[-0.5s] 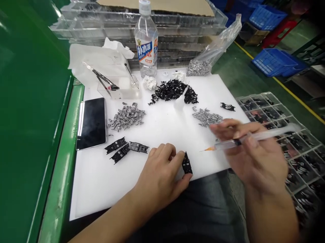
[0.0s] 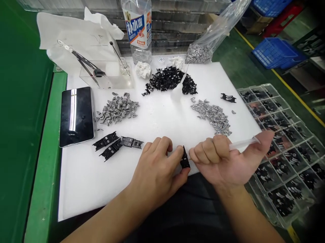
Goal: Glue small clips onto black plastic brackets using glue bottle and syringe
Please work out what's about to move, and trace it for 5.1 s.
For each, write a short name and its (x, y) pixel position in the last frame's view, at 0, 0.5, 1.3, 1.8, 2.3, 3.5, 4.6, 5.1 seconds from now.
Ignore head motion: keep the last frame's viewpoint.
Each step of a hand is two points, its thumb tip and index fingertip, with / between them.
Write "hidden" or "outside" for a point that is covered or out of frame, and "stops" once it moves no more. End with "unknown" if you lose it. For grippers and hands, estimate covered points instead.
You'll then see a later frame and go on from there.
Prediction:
clear syringe with orange needle tip: (231, 146) (231, 154) (231, 154) (232, 155) (233, 156) (230, 165) (235, 163) (233, 169)
right hand: (281, 131)/(228, 158) (270, 147)/(230, 162) (274, 143)/(231, 164) (274, 145)/(232, 165) (275, 147)/(233, 165) (288, 160)/(229, 173) (282, 159)/(233, 171) (277, 177)/(229, 179)

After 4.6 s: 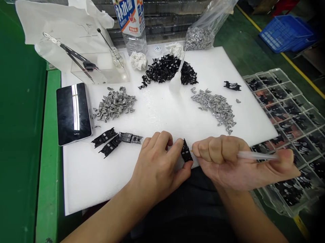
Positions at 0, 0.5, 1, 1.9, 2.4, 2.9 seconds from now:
clear syringe with orange needle tip: (240, 155) (238, 161) (240, 152) (232, 149) stops
right hand: (296, 148)/(238, 163) (291, 168)/(233, 171) (295, 149)/(237, 160) (270, 128)/(232, 159) (282, 136)/(232, 160) (276, 132)/(234, 160)

